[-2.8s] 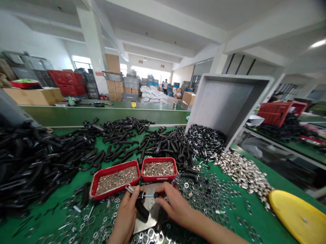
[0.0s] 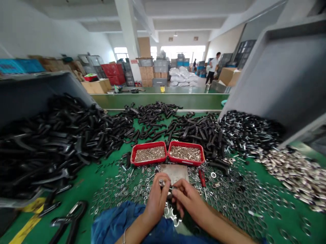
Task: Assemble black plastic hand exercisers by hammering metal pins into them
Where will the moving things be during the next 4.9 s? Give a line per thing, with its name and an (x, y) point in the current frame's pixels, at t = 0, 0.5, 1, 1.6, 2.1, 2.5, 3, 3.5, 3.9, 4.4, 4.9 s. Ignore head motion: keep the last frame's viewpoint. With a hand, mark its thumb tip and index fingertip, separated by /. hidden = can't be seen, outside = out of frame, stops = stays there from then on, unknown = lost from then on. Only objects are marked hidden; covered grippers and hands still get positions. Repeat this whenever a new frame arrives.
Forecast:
wooden-handled claw hammer: (195, 197) (195, 197) (205, 205) (209, 201) (207, 188) (204, 187) (199, 181) (192, 179) (191, 175) stops
black hand exerciser with spring: (168, 192) (172, 183) (169, 183) (169, 183) (172, 182) (172, 184) (169, 179) (170, 179) (172, 184) (178, 194) (177, 187)
left hand: (167, 181)/(170, 183) (178, 179)/(176, 180) (186, 151)/(184, 148) (179, 150)/(180, 150) (172, 173)/(171, 174) (179, 191)/(172, 172) (175, 188)/(168, 161) (176, 187)/(165, 159) (178, 196)/(163, 170) (128, 147)/(131, 146) (134, 136)/(137, 137)
right hand: (172, 191)/(173, 192) (193, 196)/(190, 189) (209, 210)/(208, 208) (206, 204)/(209, 203) (199, 190)/(198, 185) (199, 191)/(198, 186) (194, 184)/(193, 180) (189, 183)/(192, 186) (181, 180)/(179, 175) (184, 195)/(181, 185) (183, 174)/(179, 175)

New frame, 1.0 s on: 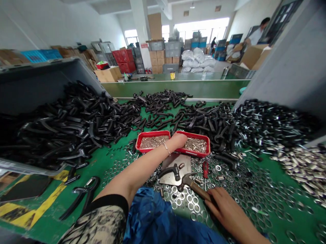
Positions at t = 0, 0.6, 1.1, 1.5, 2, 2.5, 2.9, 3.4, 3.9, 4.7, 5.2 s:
wooden-handled claw hammer: (205, 195) (209, 192) (209, 180) (207, 179) (202, 172) (195, 169) (194, 166) stops
black hand exerciser with spring: (171, 171) (171, 171) (174, 170) (174, 172) (171, 167) (172, 167) (172, 172) (178, 181) (177, 176) (184, 182) (182, 181)
left hand: (191, 142)/(189, 138) (183, 140)/(185, 140) (174, 162)/(173, 163) (179, 179)/(174, 161) (176, 176)/(171, 150) (177, 175)/(168, 148) (177, 183)/(164, 158) (133, 134)/(137, 133) (140, 124)/(143, 125) (178, 164)/(178, 169) (177, 166)/(178, 169)
right hand: (208, 200)/(208, 199) (206, 194)/(209, 194) (199, 181)/(199, 176) (199, 182)/(199, 177) (194, 175)/(194, 170) (190, 173)/(193, 176) (182, 169)/(180, 164) (183, 183)/(181, 174) (184, 164)/(180, 164) (185, 167)/(186, 171) (182, 169)/(184, 175)

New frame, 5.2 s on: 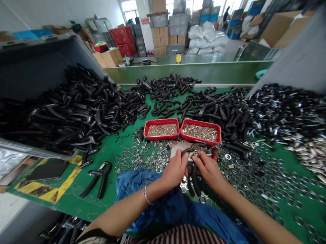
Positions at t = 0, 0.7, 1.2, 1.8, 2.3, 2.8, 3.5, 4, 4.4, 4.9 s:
wooden-handled claw hammer: (203, 156) (203, 156) (203, 156) (203, 156) (203, 156) (203, 156) (203, 156) (204, 156) (205, 157) (214, 165)
black hand exerciser with spring: (193, 169) (191, 192) (178, 165) (184, 165) (184, 165) (185, 167) (189, 168) (189, 167) stops
black hooked plastic handle: (185, 153) (190, 182) (176, 155) (179, 159) (179, 159) (187, 156) (191, 157) (189, 158) (188, 156) (187, 154)
left hand: (189, 155)/(188, 157) (189, 188)/(190, 179) (179, 152)/(178, 154) (192, 129)/(191, 131) (191, 125)/(191, 124) (184, 159)/(182, 160) (189, 159)/(185, 159) (187, 172)/(190, 161) (184, 167)/(187, 156) (185, 167)/(187, 153)
right hand: (194, 157)/(196, 163) (189, 186)/(185, 184) (209, 180)/(200, 172) (199, 131)/(201, 132) (203, 126)/(201, 127) (205, 173)/(200, 176) (197, 156)/(199, 160) (201, 164)/(200, 158) (203, 160)/(205, 157) (210, 169)/(212, 172)

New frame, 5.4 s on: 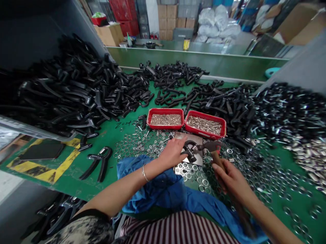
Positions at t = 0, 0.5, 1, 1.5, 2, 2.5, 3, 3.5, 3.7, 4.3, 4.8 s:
wooden-handled claw hammer: (225, 178) (226, 193) stops
red-handled screwdriver: hidden (217, 149) (230, 139) (202, 137) (195, 141) (204, 138) (200, 132) (224, 151) stops
black hooked plastic handle: (187, 144) (186, 142) (188, 142) hidden hidden hidden hidden (180, 156) stops
left hand: (187, 155)/(188, 137) (186, 154)/(185, 145) (186, 155)/(185, 145) (187, 154)/(184, 145) (186, 157)/(185, 145) (186, 156)/(184, 145) (186, 154)/(184, 146) (162, 120)/(162, 119) (159, 119)/(159, 119) (185, 145)/(183, 146) (186, 150)/(186, 149)
right hand: (213, 164)/(215, 170) (223, 152)/(225, 155) (223, 142)/(226, 140) (196, 137)/(198, 138) (188, 141)/(190, 141) (198, 138)/(199, 139) (195, 133)/(190, 136) (226, 144)/(228, 140) (192, 127)/(191, 126) (171, 119)/(172, 120) (190, 129)/(190, 130)

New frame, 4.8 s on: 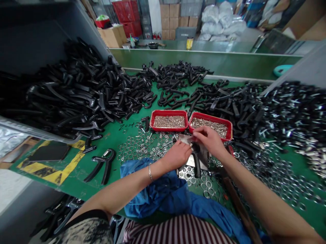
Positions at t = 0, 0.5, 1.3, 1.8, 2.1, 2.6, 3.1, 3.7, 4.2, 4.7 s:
wooden-handled claw hammer: (237, 203) (237, 203) (237, 203) (237, 203) (237, 203) (237, 203) (235, 197) (232, 171) (217, 167) (224, 174)
black hand exerciser with spring: (195, 154) (188, 156) (189, 156) (189, 156) (192, 155) (195, 155) (194, 155) (190, 155) stops
left hand: (191, 154)/(191, 152) (172, 120)/(172, 121) (163, 120)/(164, 120) (182, 135)/(181, 136) (193, 150)/(190, 151) (195, 153)/(191, 152) (194, 154)/(192, 153) unknown
right hand: (195, 132)/(195, 132) (197, 151)/(197, 152) (204, 151)/(203, 151) (204, 148)/(203, 148) (202, 145)/(199, 145) (207, 147)/(203, 145) (233, 202)/(232, 192) (223, 174)/(220, 166) (213, 170)/(212, 170) (218, 171)/(215, 170)

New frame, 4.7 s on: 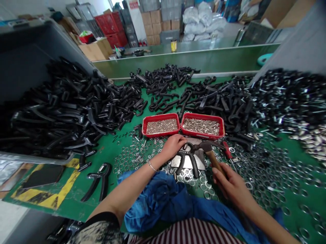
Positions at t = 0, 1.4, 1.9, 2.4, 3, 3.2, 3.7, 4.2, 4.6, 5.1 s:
wooden-handled claw hammer: (220, 172) (205, 148) (219, 171) (202, 203) (202, 203) (193, 194) (205, 189) stops
black hand exerciser with spring: (187, 157) (189, 158) (169, 160) (104, 177) (98, 176) stops
black plastic exerciser handle: hidden hidden (135, 133) (135, 133) (127, 126) (117, 141) (144, 147) (139, 143) (149, 152) (187, 163)
left hand: (187, 141)/(187, 142) (189, 161)/(185, 156) (159, 164)/(156, 162) (101, 163)/(96, 162) (130, 129)/(130, 126) (128, 143)/(130, 139) (143, 149)/(143, 149) (142, 145)/(139, 144) (159, 148)/(157, 146) (194, 158)/(194, 156)
right hand: (213, 170)/(212, 169) (206, 154)/(208, 156) (213, 178)/(214, 167) (204, 208)/(195, 195) (203, 208)/(198, 195) (197, 201)/(191, 189) (235, 230)/(227, 219) (277, 201)/(267, 194) (304, 143)/(293, 139) (278, 142)/(278, 142)

